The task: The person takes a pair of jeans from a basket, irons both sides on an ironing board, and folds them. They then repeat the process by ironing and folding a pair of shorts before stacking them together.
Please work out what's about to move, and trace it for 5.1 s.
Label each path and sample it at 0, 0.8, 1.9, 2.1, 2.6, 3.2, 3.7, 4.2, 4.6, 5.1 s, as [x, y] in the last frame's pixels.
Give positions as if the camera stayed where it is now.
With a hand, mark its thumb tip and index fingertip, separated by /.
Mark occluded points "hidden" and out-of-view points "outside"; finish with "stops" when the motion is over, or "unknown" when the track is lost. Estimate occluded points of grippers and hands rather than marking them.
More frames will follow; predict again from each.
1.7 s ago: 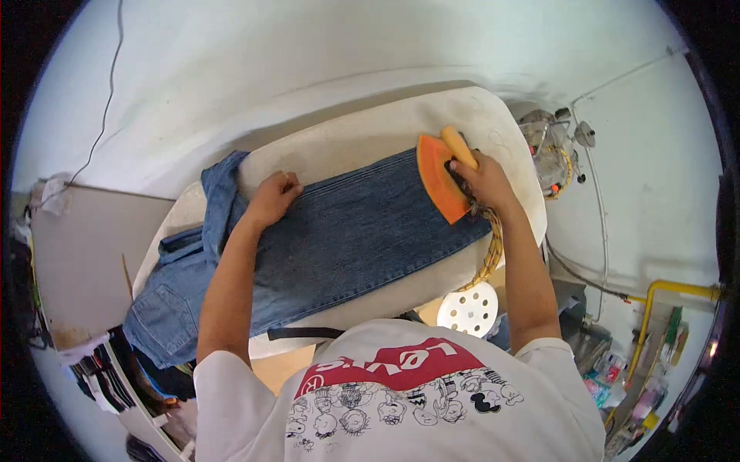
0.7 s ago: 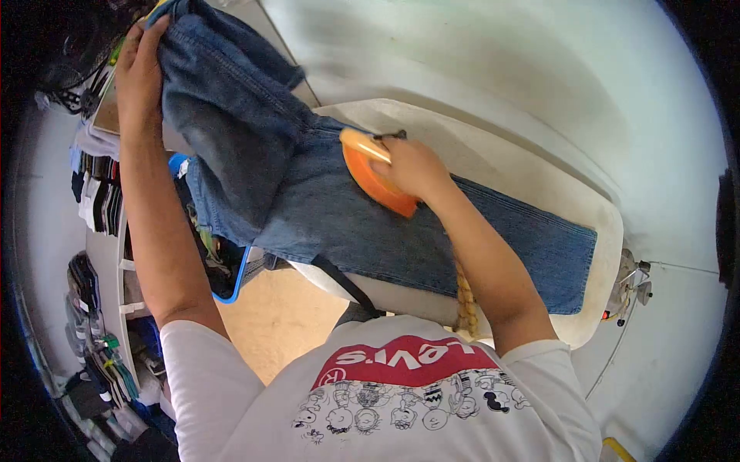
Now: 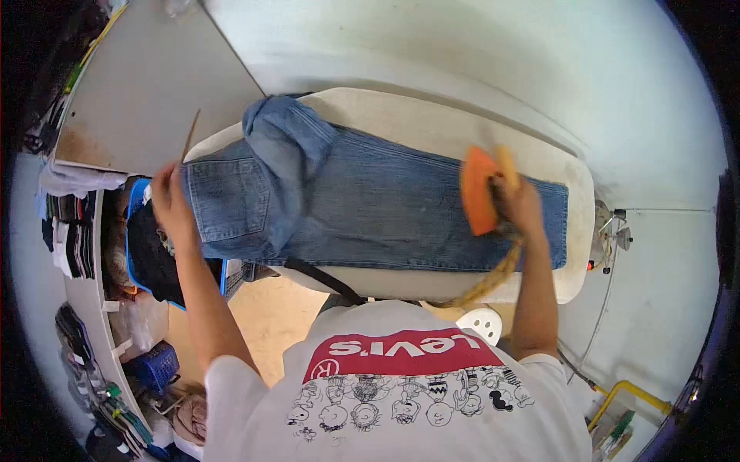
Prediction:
blue denim jeans: [353, 202] [341, 201] [351, 210] [355, 206] [350, 210] [336, 204] [401, 217] [475, 224] [551, 238] [604, 244]
orange steam iron: [486, 191] [348, 237] [578, 263] stops
left hand: [176, 169]/[175, 162] [161, 228]/[164, 227] [237, 121]/[223, 124] [239, 103]/[243, 101] [332, 257]/[334, 251] [219, 236]/[198, 221] [262, 193]/[249, 176] [542, 209]/[553, 203] [588, 208]/[591, 211] [638, 258]/[628, 255]
right hand: [497, 176]/[504, 183] [347, 266]/[358, 241] [587, 254]/[588, 252] [588, 253]/[591, 254] [399, 148]/[399, 120] [407, 115]/[405, 101] [554, 286]/[556, 283] [553, 266]/[555, 264] [576, 281]/[577, 277] [611, 307]/[610, 308]

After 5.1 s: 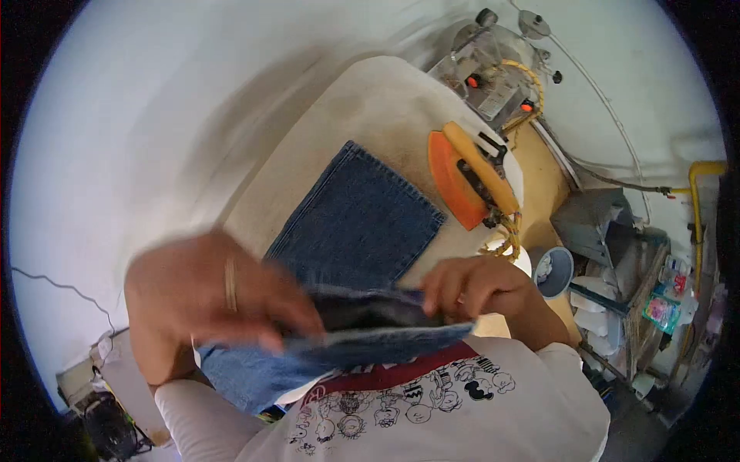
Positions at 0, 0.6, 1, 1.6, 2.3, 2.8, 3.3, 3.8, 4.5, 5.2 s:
blue denim jeans: [335, 266] [293, 291] [292, 306] [274, 325] [289, 309] [289, 309] [277, 330] [283, 318] [279, 330] [257, 349]
orange steam iron: [468, 176] [468, 176] [468, 176] [468, 176] [468, 176] [465, 174] [349, 244] [335, 247] [335, 232] [266, 307]
left hand: [276, 362]/[302, 330] [285, 192]/[283, 162] [236, 323]/[233, 321] [212, 329]/[210, 328] [303, 304]/[275, 286] [359, 301]/[352, 277] [248, 290]/[241, 286] [246, 278]/[243, 276] [240, 292]/[236, 290] [199, 346]/[195, 345]
right hand: [473, 316]/[471, 319] [427, 215]/[426, 199] [344, 165]/[341, 150] [364, 146]/[361, 139] [325, 232]/[307, 199] [465, 170]/[469, 148] [334, 259]/[351, 231] [311, 253]/[332, 229] [314, 239]/[322, 214] [257, 325]/[250, 303]

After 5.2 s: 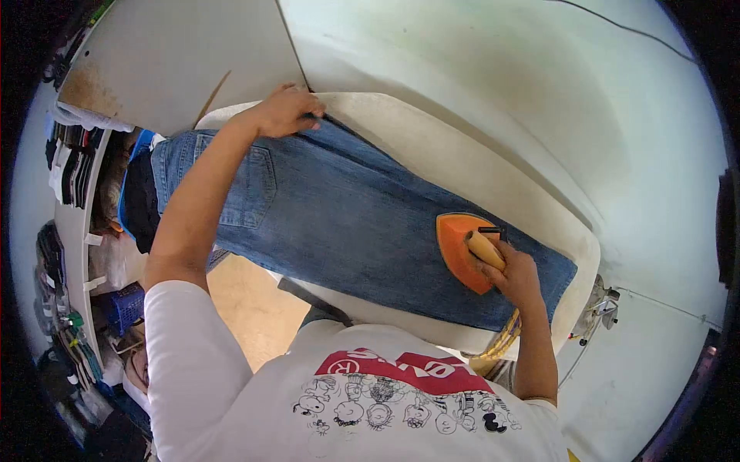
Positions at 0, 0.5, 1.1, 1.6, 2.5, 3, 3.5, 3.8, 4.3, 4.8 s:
blue denim jeans: [347, 219] [333, 212] [361, 219] [350, 218] [315, 222] [340, 211] [388, 229] [405, 232] [441, 258] [450, 310]
orange steam iron: [468, 248] [367, 179] [560, 289] [431, 221] [298, 181] [392, 273] [482, 298] [566, 333] [578, 333] [578, 333]
left hand: [313, 124]/[310, 116] [326, 105]/[322, 102] [340, 120]/[344, 118] [342, 102]/[339, 101] [187, 209]/[192, 203] [168, 210]/[171, 200] [167, 200]/[176, 195] [184, 203]/[198, 196] [153, 190]/[166, 187] [78, 137]/[103, 109]
right hand: [477, 262]/[485, 238] [378, 182]/[397, 163] [574, 284]/[570, 289] [439, 220]/[452, 202] [306, 166]/[329, 149] [410, 279]/[428, 252] [474, 286]/[487, 278] [577, 323]/[572, 332] [538, 321]/[551, 320] [650, 334]/[653, 321]

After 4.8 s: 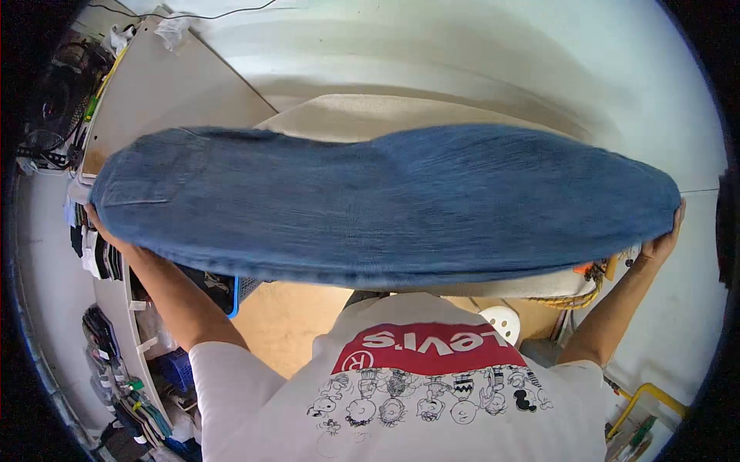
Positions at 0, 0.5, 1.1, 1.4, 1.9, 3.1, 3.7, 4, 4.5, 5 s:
blue denim jeans: [376, 206] [380, 296] [379, 213] [390, 211] [380, 203] [373, 188] [392, 194] [392, 194] [392, 194] [406, 213]
orange steam iron: [592, 269] [592, 269] [592, 269] [592, 269] [596, 243] [350, 237] [301, 218] [427, 224] [559, 242] [575, 209]
left hand: [106, 191]/[120, 169] [94, 206]/[99, 193] [246, 227]/[231, 223] [268, 246]/[268, 242] [277, 260]/[266, 248] [274, 258]/[273, 259] [243, 245]/[244, 240] [306, 169]/[300, 140] [308, 169]/[298, 141] [464, 151]/[463, 146]
right hand: [677, 203]/[675, 191] [669, 248]/[664, 238] [560, 241]/[580, 237] [572, 238]/[592, 232] [611, 239]/[612, 233] [374, 239]/[385, 215] [292, 237]/[310, 220] [418, 225]/[435, 215] [567, 233]/[571, 236] [586, 202]/[588, 199]

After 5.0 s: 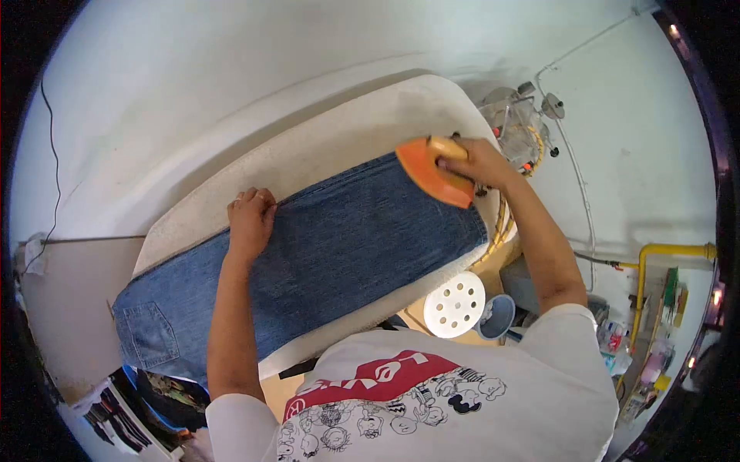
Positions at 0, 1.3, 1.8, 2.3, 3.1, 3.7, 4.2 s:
blue denim jeans: [301, 254] [312, 252] [297, 266] [258, 281] [203, 229] [280, 251] [226, 288]
orange steam iron: [437, 170] [505, 181] stops
left hand: [272, 204]/[269, 200] [253, 222]/[251, 218] [248, 216]/[244, 207] [133, 294]/[131, 275] [95, 370]/[83, 362] [186, 347]/[172, 338] [345, 324]/[333, 293]
right hand: [444, 157]/[449, 146] [454, 149]/[455, 133] [442, 138]/[439, 127] [511, 184]/[509, 169] [550, 157]/[546, 139] [488, 227]/[484, 220] [248, 346]/[236, 261]

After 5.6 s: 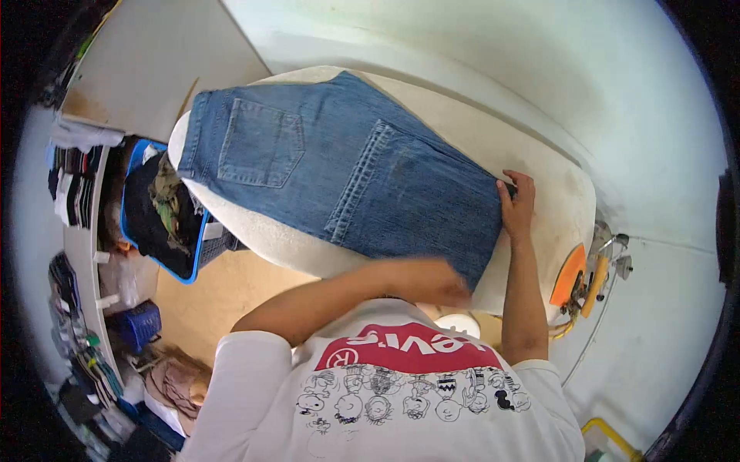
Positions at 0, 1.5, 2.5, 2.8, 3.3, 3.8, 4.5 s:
orange steam iron: [577, 278] [578, 276] [415, 161] [413, 195] [396, 158] [337, 247] [473, 263]
left hand: [453, 306]/[464, 297] [388, 121]/[383, 120] [336, 205]/[327, 206] [336, 223]/[327, 223] [332, 232]/[327, 229] [284, 216]/[284, 214] [300, 156]/[300, 153]
right hand: [497, 182]/[503, 177] [594, 273]/[590, 279] [415, 155]/[434, 138] [415, 197]/[429, 171] [395, 150]/[420, 138] [331, 272]/[348, 240] [482, 274]/[497, 256]

